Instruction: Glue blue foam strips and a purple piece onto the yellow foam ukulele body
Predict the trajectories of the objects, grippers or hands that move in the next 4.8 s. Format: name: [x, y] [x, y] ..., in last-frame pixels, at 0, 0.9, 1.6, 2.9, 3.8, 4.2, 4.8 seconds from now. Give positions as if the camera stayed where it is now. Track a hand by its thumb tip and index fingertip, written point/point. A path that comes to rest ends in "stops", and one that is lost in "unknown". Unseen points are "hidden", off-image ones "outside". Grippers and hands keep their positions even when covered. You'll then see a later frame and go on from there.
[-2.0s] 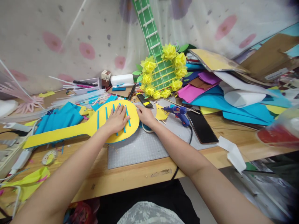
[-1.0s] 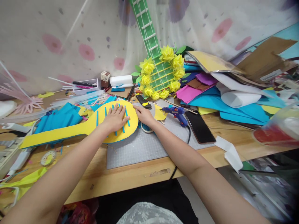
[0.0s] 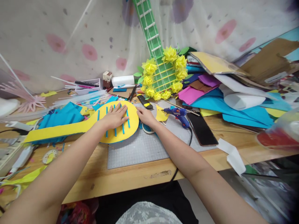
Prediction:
blue hot glue gun: [178, 114] [178, 114] [176, 102] [150, 102] [146, 98] [145, 98] [159, 101]
left hand: [128, 117]/[128, 107] [137, 109]/[138, 110] [133, 113]/[137, 109] [133, 113]/[136, 110] [133, 113]/[136, 111] [133, 113]/[136, 110] [133, 113]/[137, 108]
right hand: [138, 111]/[133, 107] [180, 108]/[180, 99] [171, 109]/[175, 111] [145, 109]/[151, 110] [141, 104]/[147, 106] [140, 104]/[145, 104] [153, 101]/[153, 107]

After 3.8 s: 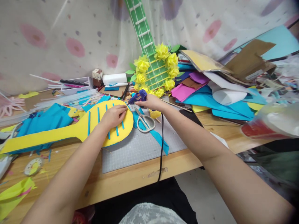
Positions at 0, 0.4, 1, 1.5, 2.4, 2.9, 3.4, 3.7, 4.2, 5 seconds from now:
yellow foam ukulele with blue strips: [94, 123] [95, 122] [95, 122] [95, 122] [94, 121] [93, 122] [94, 121] [94, 123] [93, 125] [86, 125]
blue hot glue gun: [140, 97] [139, 97] [152, 99] [159, 100] [164, 100] [165, 100] [171, 103] [168, 107] [170, 111] [170, 111]
left hand: [126, 112]/[129, 110] [126, 112]/[129, 110] [126, 112]/[130, 108] [127, 113]/[132, 107] [131, 115]/[133, 111] [132, 117]/[135, 113] [133, 120]/[135, 117] [134, 120]/[136, 116] [83, 99]/[77, 91] [63, 126]/[66, 115]
right hand: [135, 103]/[141, 104] [134, 103]/[139, 103] [146, 99]/[147, 106] [154, 99]/[154, 106] [160, 99]/[158, 106] [160, 99]/[158, 106] [164, 107]/[168, 111] [163, 112]/[165, 110] [170, 103]/[172, 98] [127, 108]/[127, 110]

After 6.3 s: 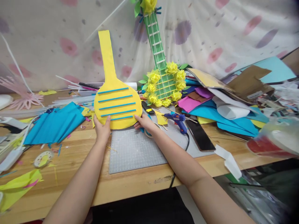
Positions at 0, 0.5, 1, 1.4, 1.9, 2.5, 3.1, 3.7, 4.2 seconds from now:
yellow foam ukulele with blue strips: [115, 96] [116, 97] [115, 97] [115, 95] [112, 92] [114, 93] [107, 92] [107, 94] [110, 100]

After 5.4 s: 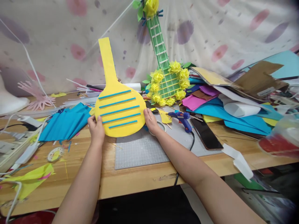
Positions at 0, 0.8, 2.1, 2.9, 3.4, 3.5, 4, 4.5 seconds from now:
yellow foam ukulele with blue strips: [117, 100] [110, 114] [101, 113] [106, 114] [114, 114] stops
blue hot glue gun: [182, 118] [182, 118] [182, 118] [181, 117] [181, 116] [181, 116] [178, 108] [180, 107]
right hand: [144, 109]/[141, 113] [140, 112]/[137, 116] [139, 104]/[135, 101] [158, 92]/[156, 90] [177, 120]/[181, 115] [176, 120]/[179, 118] [174, 113]/[176, 113] [176, 113]/[184, 114]

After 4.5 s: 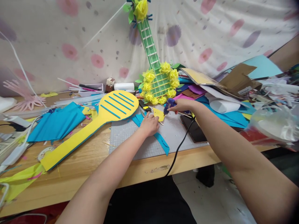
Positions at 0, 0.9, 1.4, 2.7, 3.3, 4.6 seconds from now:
blue hot glue gun: [170, 105] [143, 112] [138, 119] stops
left hand: [158, 123]/[158, 121] [119, 120]/[115, 112] [120, 120]/[117, 112] [111, 124]/[112, 116] stops
right hand: [166, 111]/[174, 111] [137, 116]/[138, 114] [134, 123]/[137, 121] [130, 124]/[133, 121] stops

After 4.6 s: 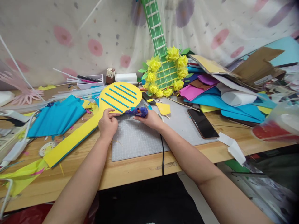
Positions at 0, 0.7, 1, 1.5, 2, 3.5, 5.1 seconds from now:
blue hot glue gun: [140, 112] [148, 105] [150, 104] [153, 103] [153, 103] [178, 93] [187, 103]
left hand: [112, 119]/[114, 110] [117, 120]/[120, 110] [120, 120]/[122, 112] [122, 112]/[116, 108] [120, 112]/[117, 112] unknown
right hand: [133, 118]/[136, 115] [142, 109]/[145, 115] [144, 107]/[146, 114] [147, 106]/[148, 113] [147, 106]/[148, 113] [169, 95]/[170, 102] [165, 97]/[164, 97]

